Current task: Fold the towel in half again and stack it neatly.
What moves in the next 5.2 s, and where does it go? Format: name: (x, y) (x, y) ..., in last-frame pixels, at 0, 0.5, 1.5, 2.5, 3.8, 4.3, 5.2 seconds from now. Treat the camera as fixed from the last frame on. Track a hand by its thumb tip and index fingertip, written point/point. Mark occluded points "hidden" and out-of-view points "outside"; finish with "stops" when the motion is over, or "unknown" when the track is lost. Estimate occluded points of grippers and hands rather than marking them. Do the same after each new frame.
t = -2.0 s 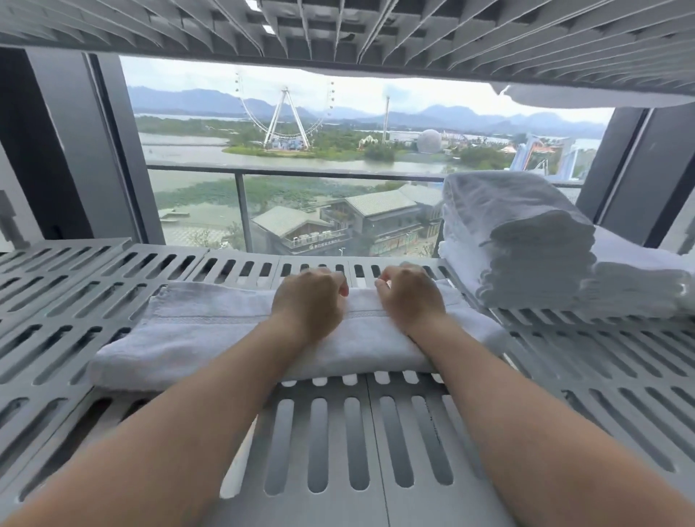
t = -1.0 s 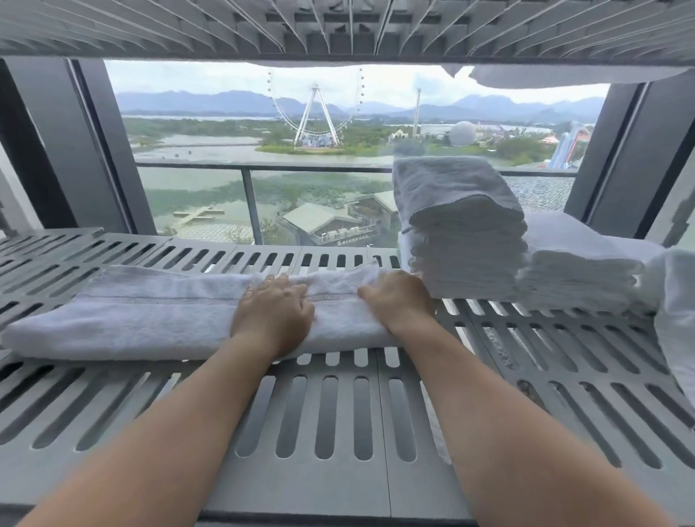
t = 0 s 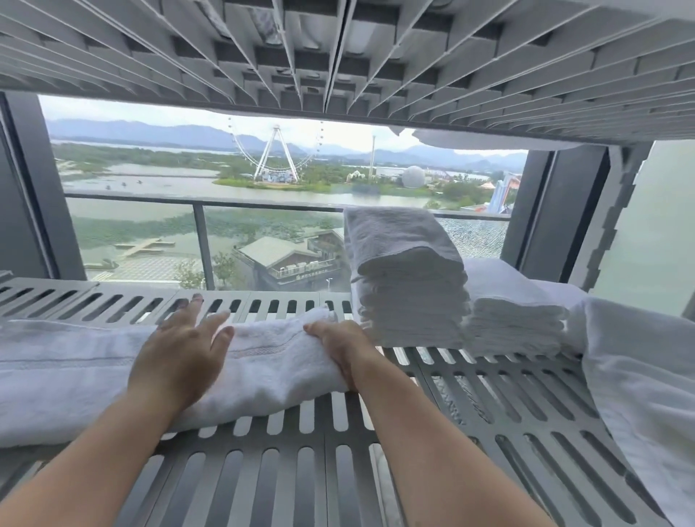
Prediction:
white hand towel: (147, 375) (170, 375) (12, 385) (17, 378) (43, 381) (87, 389) (472, 339)
left hand: (228, 328)/(227, 307) (219, 354)/(212, 325) outside/(12, 317) outside (32, 353)/(27, 348) (64, 369)/(78, 344) (421, 345)/(414, 305)
right hand: (302, 326)/(310, 338) (263, 291)/(264, 305) (20, 321)/(18, 322) (1, 347)/(47, 342) (33, 418)/(71, 417) (144, 400)/(185, 361) (528, 374)/(538, 301)

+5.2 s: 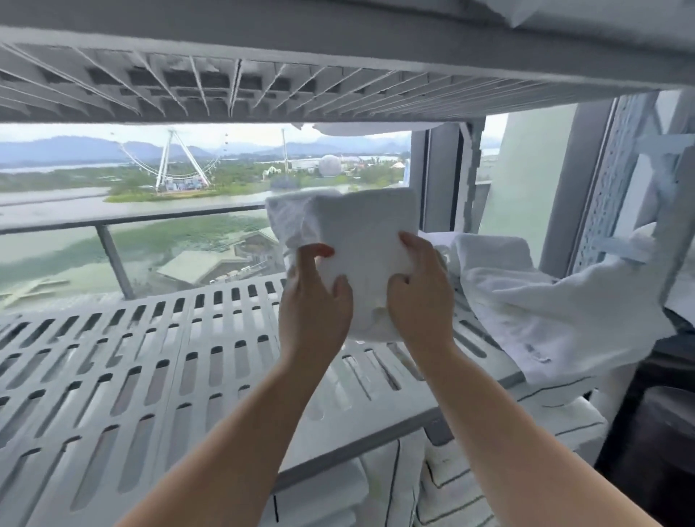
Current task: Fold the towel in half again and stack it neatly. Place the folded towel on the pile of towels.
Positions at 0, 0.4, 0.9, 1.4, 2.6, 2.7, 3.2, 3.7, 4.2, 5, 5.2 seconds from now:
white hand towel: (364, 261) (436, 225) (423, 203) (392, 215) (390, 223) (389, 223) (394, 221) stops
white hand towel with label: (548, 310) (548, 310) (548, 310) (548, 310) (548, 310) (548, 310) (548, 310) (597, 330) (561, 391) (8, 426) outside
left hand: (336, 276)/(326, 250) (415, 230)/(409, 210) (410, 203)/(405, 187) (384, 212)/(376, 202) (420, 236)/(400, 228) (421, 246)/(403, 230) (494, 285)/(473, 311) (513, 324)/(509, 324) (430, 331)/(428, 331) outside/(31, 332) outside
right hand: (405, 279)/(404, 233) (473, 233)/(470, 199) (457, 200)/(449, 180) (423, 207)/(412, 197) (429, 227)/(415, 220) (430, 222)/(418, 216) (489, 231)/(481, 227) (512, 300)/(525, 299) (485, 302)/(485, 316) (99, 269)/(87, 255) (181, 270)/(193, 247)

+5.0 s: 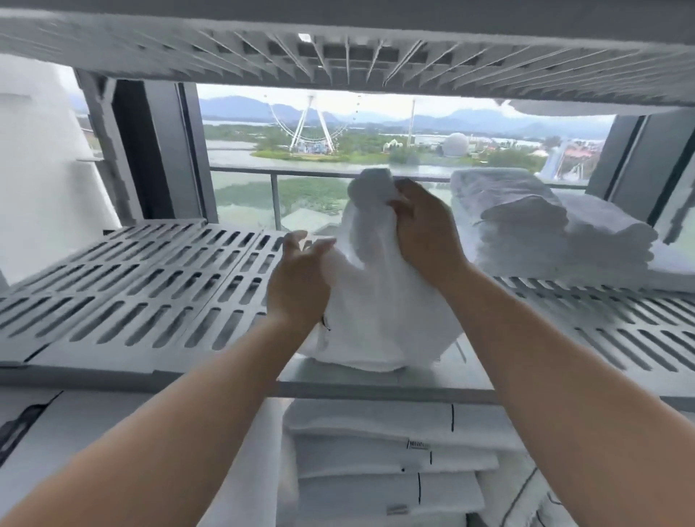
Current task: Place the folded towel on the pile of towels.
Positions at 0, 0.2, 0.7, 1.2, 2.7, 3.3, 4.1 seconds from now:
white hand towel with label: (375, 288) (363, 281) (366, 298) (362, 305) (355, 303) (358, 313) (346, 301)
left hand: (307, 267)/(330, 239) (298, 279)/(294, 292) (324, 275)/(322, 253) (347, 259)/(322, 281) (346, 254)/(337, 256) (329, 245)/(311, 241) (301, 279)/(306, 281)
right hand: (398, 203)/(386, 192) (425, 217)/(430, 201) (375, 281)/(382, 255) (362, 251)/(356, 249) (381, 248)/(379, 251) (403, 249)/(402, 245) (307, 262)/(314, 266)

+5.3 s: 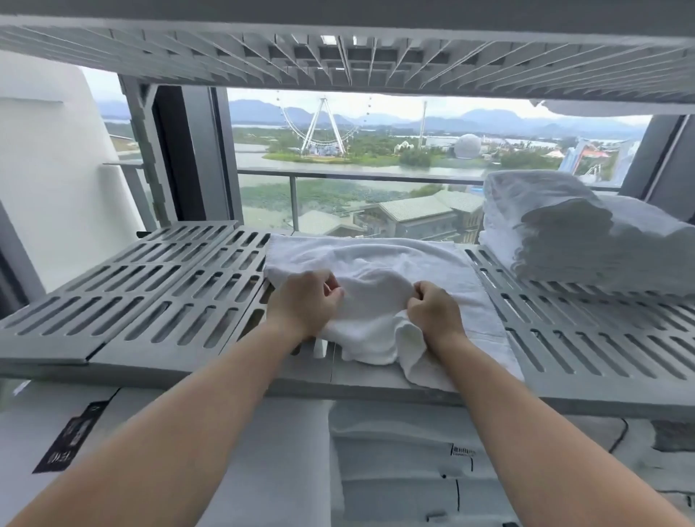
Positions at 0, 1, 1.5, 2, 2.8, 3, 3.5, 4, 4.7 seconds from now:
white hand towel with label: (386, 299) (390, 300) (385, 306) (378, 306) (359, 309) (356, 313) (348, 315) (352, 317) (350, 324)
left hand: (339, 289)/(334, 290) (294, 336)/(310, 317) (227, 356)/(252, 357) (203, 394)/(233, 376) (429, 420)/(421, 375) (509, 415)/(498, 375) (539, 394)/(541, 384) (527, 416)/(545, 406) (582, 460)/(555, 425)
right hand: (418, 307)/(408, 306) (409, 343)/(406, 347) (402, 372)/(418, 342) (405, 383)/(382, 365) (511, 382)/(493, 365) (561, 368)/(559, 388) (569, 402)/(567, 431) (566, 394)/(550, 399) (585, 411)/(576, 422)

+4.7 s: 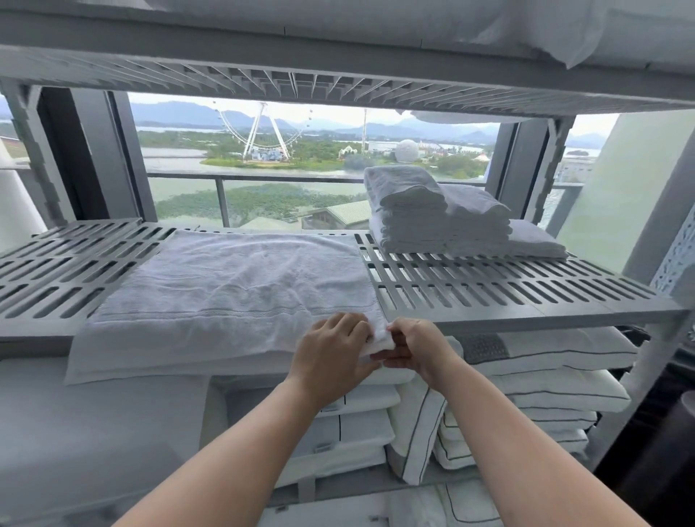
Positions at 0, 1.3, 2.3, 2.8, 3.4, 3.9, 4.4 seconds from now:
white hand towel with label: (244, 299) (242, 298) (273, 316) (273, 316) (268, 289) (269, 304) (264, 281)
left hand: (376, 358)/(364, 339) (340, 348)/(328, 334) (271, 252)/(272, 252) (242, 229)/(242, 226) (229, 230)/(228, 231) (216, 232)/(218, 234) (203, 195)/(211, 198)
right hand: (388, 329)/(380, 337) (384, 326)/(366, 317) (319, 251)/(324, 257) (313, 223)/(310, 226) (310, 228)/(308, 228) (311, 237)/(309, 239) (309, 201)/(307, 202)

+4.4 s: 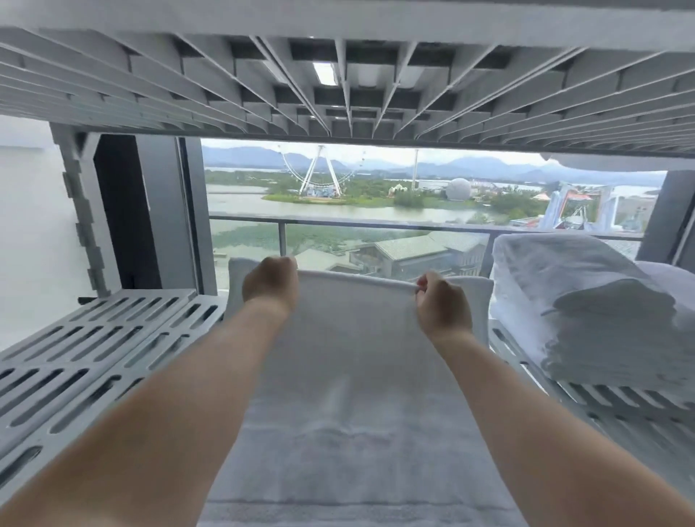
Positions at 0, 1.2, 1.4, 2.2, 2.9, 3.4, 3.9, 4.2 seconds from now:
white hand towel with label: (353, 413) (358, 461) (362, 463) (359, 467) (360, 461) (360, 461) (360, 473) (359, 468)
left hand: (276, 276)/(285, 278) (247, 372)/(258, 374) (248, 370)/(260, 373) (236, 375)/(257, 367) (334, 370)/(320, 343) (326, 370)/(299, 346) (286, 374)/(300, 372) (278, 397)/(291, 398)
right hand: (426, 289)/(421, 288) (472, 380)/(452, 373) (478, 380)/(457, 371) (477, 382)/(466, 387) (377, 374)/(373, 357) (411, 378)/(427, 356) (484, 391)/(462, 386) (476, 408)/(470, 424)

